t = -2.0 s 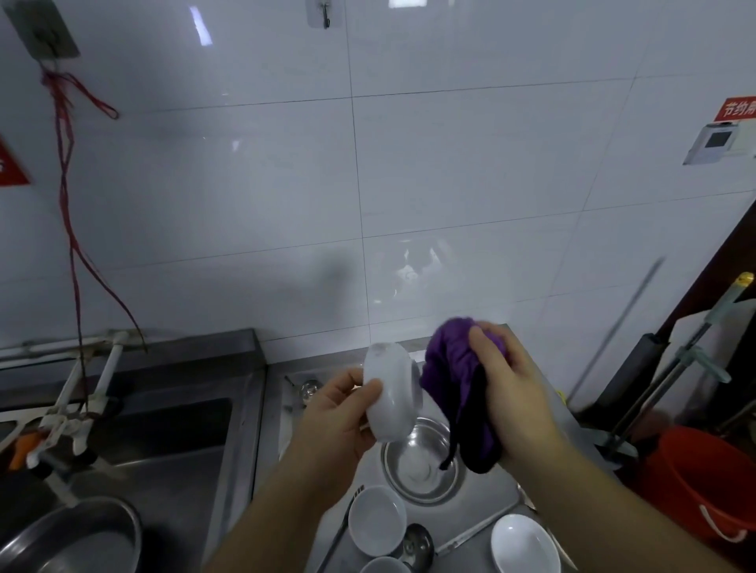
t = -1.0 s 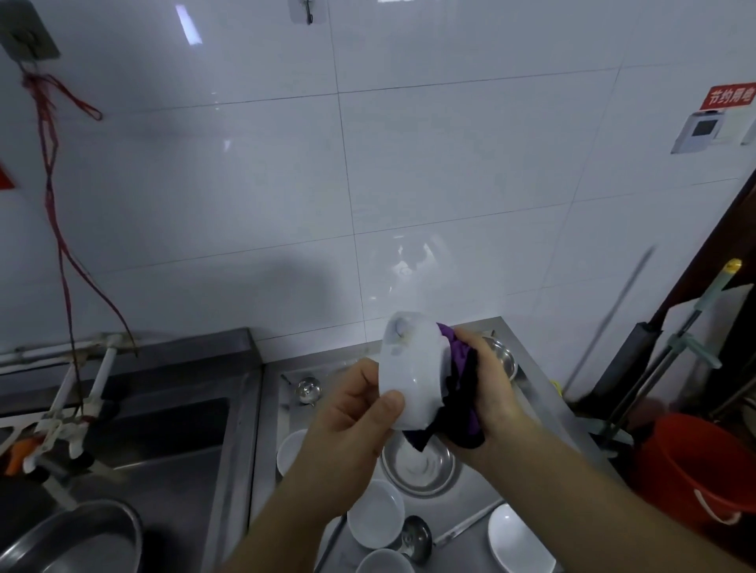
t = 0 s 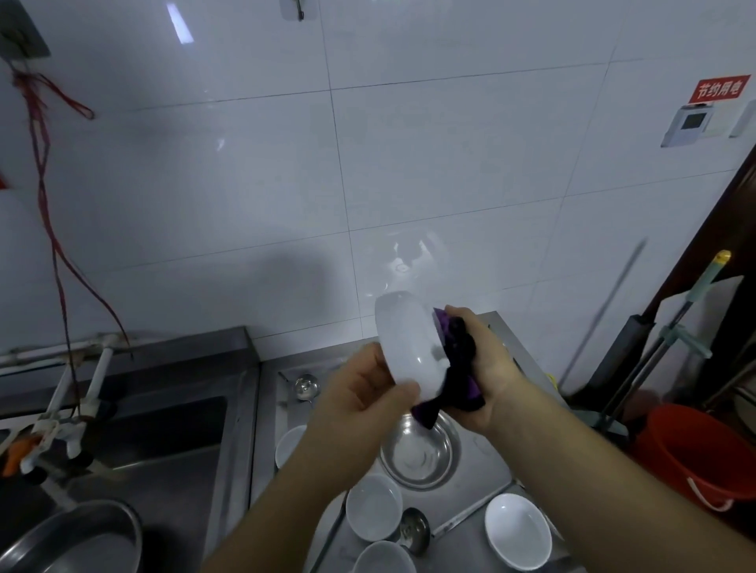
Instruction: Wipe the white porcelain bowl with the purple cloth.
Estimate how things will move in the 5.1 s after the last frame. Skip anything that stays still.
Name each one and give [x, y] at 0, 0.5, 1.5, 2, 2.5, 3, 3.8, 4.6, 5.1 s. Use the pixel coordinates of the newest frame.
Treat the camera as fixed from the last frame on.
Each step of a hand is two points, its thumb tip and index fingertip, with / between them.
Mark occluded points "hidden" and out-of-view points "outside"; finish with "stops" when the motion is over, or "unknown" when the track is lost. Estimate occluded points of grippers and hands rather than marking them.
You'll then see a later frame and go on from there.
purple cloth: [456, 369] [431, 369] [454, 390] [493, 421] [551, 426] [564, 411] [550, 416] [577, 443] [560, 445]
white porcelain bowl: [410, 346] [395, 333] [401, 359] [446, 394] [504, 408] [523, 402] [516, 415] stops
white porcelain bowl: [517, 532] [517, 532] [517, 532] [517, 532] [517, 532] [517, 532] [517, 532] [520, 529] [499, 504]
left hand: [411, 377]/[418, 347] [405, 358]/[415, 345] [415, 395]/[412, 380] [407, 398]/[413, 395] [476, 405]/[482, 403] [499, 399]/[498, 400] [496, 415]/[496, 414] [498, 520]/[488, 507] [477, 516]/[475, 510]
right hand: [436, 310]/[415, 323] [428, 312]/[413, 319] [430, 350]/[426, 347] [476, 384]/[475, 382] [532, 407]/[536, 406] [552, 403]/[556, 395] [540, 411]/[548, 405] [564, 444]/[567, 420] [543, 443]/[548, 421]

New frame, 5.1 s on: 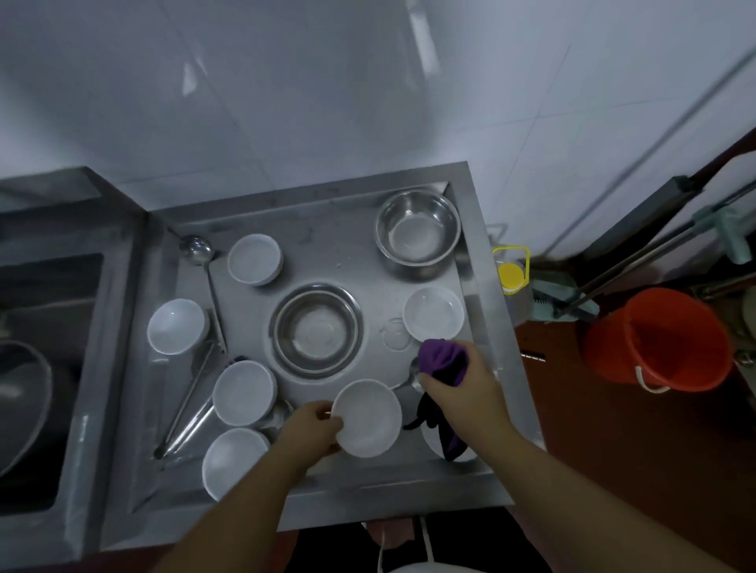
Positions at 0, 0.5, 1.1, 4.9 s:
purple cloth: [441, 384] [258, 370] outside hidden
white porcelain bowl: [366, 417] [244, 368] outside hidden
left hand: [338, 426]/[343, 416] [239, 386]/[263, 379] outside/[116, 369] unknown
right hand: [420, 378]/[439, 351] [234, 380]/[247, 329] outside unknown

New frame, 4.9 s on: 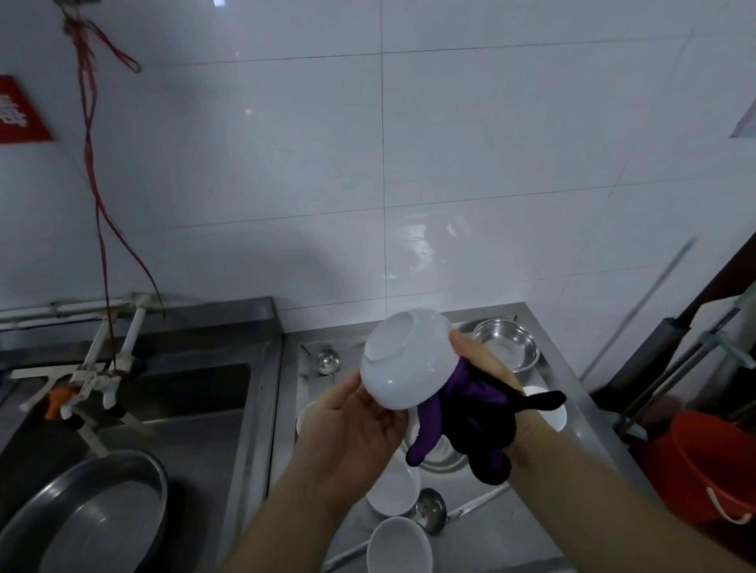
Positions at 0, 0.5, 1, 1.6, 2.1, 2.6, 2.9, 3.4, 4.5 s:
purple cloth: hidden [448, 412] [406, 351] [442, 327] [463, 342] [465, 376] [469, 373] [475, 372] [477, 381]
white porcelain bowl: hidden [371, 341] [411, 410] [414, 358] [416, 347] [436, 342] [437, 347] [435, 357] [422, 353]

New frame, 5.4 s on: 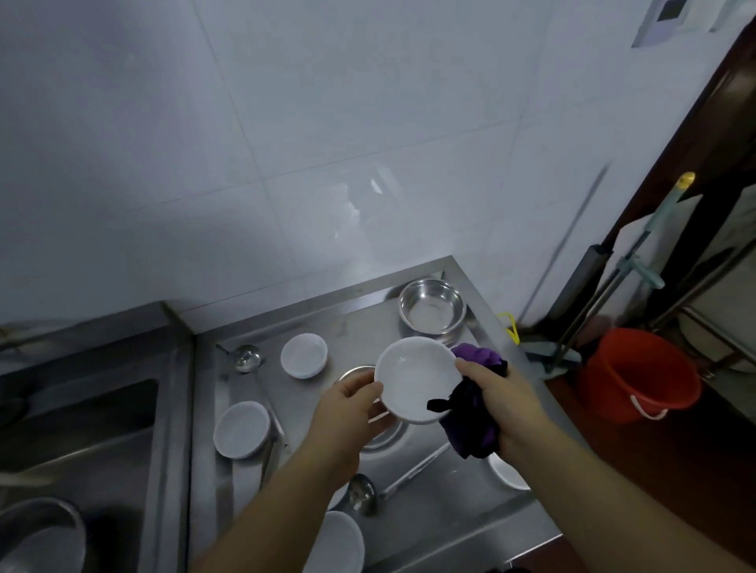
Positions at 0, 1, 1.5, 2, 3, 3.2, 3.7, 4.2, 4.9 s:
purple cloth: [472, 402] [518, 351] [500, 353] [524, 357] [534, 392] [497, 379] [349, 387] [271, 416] [302, 440]
white porcelain bowl: [417, 379] [486, 355] [471, 358] stops
white porcelain bowl: [508, 471] [508, 471] [508, 471] [508, 471] [468, 445] [429, 413] [325, 394] [261, 426] [232, 416]
left hand: [380, 387]/[387, 374] [461, 363]/[462, 358] [444, 369]/[456, 354] [464, 400]/[458, 403] [465, 460]/[469, 455] [428, 429]/[426, 424] [315, 384]/[349, 378] [222, 434]/[295, 385] [153, 474]/[268, 394]
right hand: [454, 366]/[456, 362] [512, 351]/[518, 342] [494, 355]/[497, 343] [513, 356]/[520, 346] [520, 374]/[517, 366] [493, 351]/[482, 356] [347, 396]/[334, 355] [282, 442]/[235, 408] [286, 409]/[268, 413]

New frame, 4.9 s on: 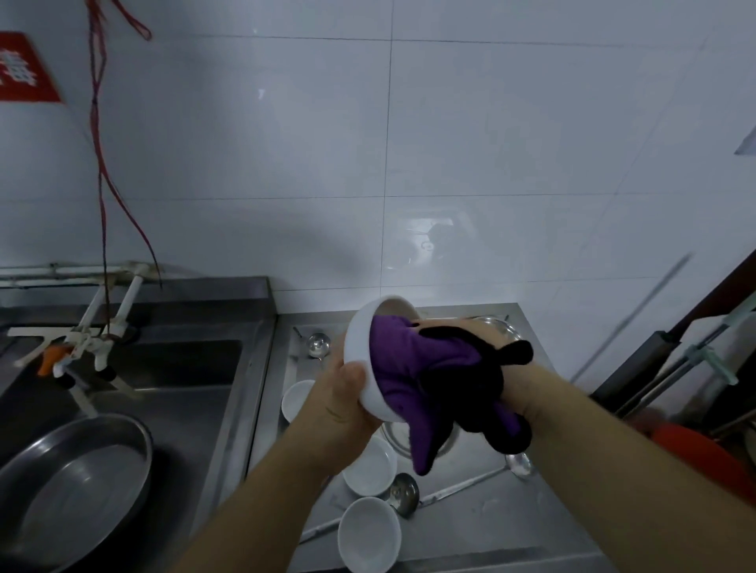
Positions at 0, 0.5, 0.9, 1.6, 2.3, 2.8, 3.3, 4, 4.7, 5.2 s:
purple cloth: [439, 380] [397, 332] [439, 412] [433, 389] [428, 379] [426, 373] [395, 291] [444, 378] [440, 378] [444, 359]
white porcelain bowl: [372, 357] [367, 347] [372, 350] [376, 356] [389, 333] [352, 330] [379, 364] [403, 350] [416, 329] [406, 326]
left hand: [372, 354]/[399, 349] [369, 336]/[386, 311] [379, 345]/[376, 309] [401, 389]/[368, 306] [349, 351]/[374, 343] [339, 326]/[351, 311] [370, 357]/[387, 348] [382, 363]/[405, 336] [406, 376]/[424, 348] [411, 373]/[405, 369]
right hand: [432, 354]/[416, 354] [395, 335]/[365, 302] [393, 340]/[375, 347] [405, 320]/[373, 333] unknown

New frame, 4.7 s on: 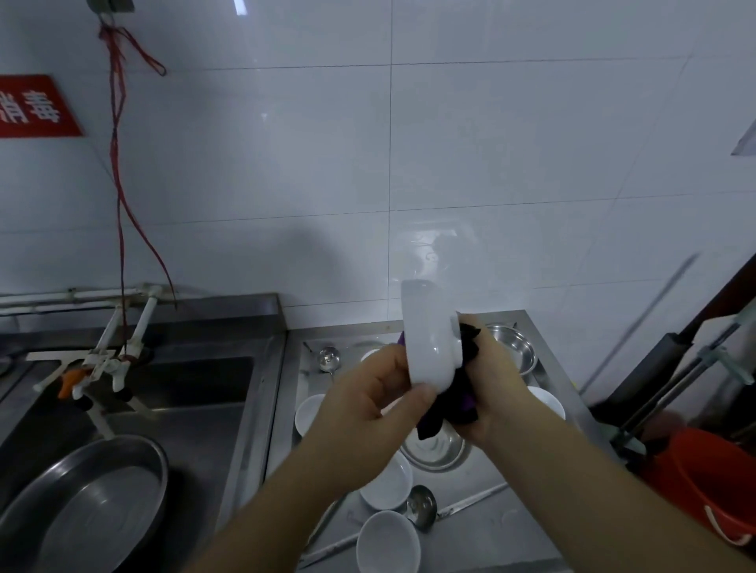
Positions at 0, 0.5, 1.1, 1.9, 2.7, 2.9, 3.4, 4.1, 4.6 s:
purple cloth: [455, 384] [457, 366] [473, 401] [603, 423] [587, 403] [578, 403] [594, 397] [515, 444] [435, 501]
white porcelain bowl: [430, 337] [419, 335] [436, 361] [546, 400] [549, 400] [543, 401] stops
left hand: [422, 383]/[438, 355] [426, 381]/[420, 376] [423, 374]/[424, 356] [513, 389]/[517, 385] [521, 394]/[522, 394] [515, 395]/[519, 395] [513, 396]/[514, 396] [432, 469]/[428, 468] [365, 540]/[362, 534]
right hand: [436, 319]/[427, 340] [459, 315]/[448, 307] [465, 350]/[460, 349] [581, 397]/[585, 389] [578, 398]/[581, 389] [570, 398]/[575, 389] [586, 394]/[591, 384] [511, 450]/[506, 434] [429, 504]/[431, 489]

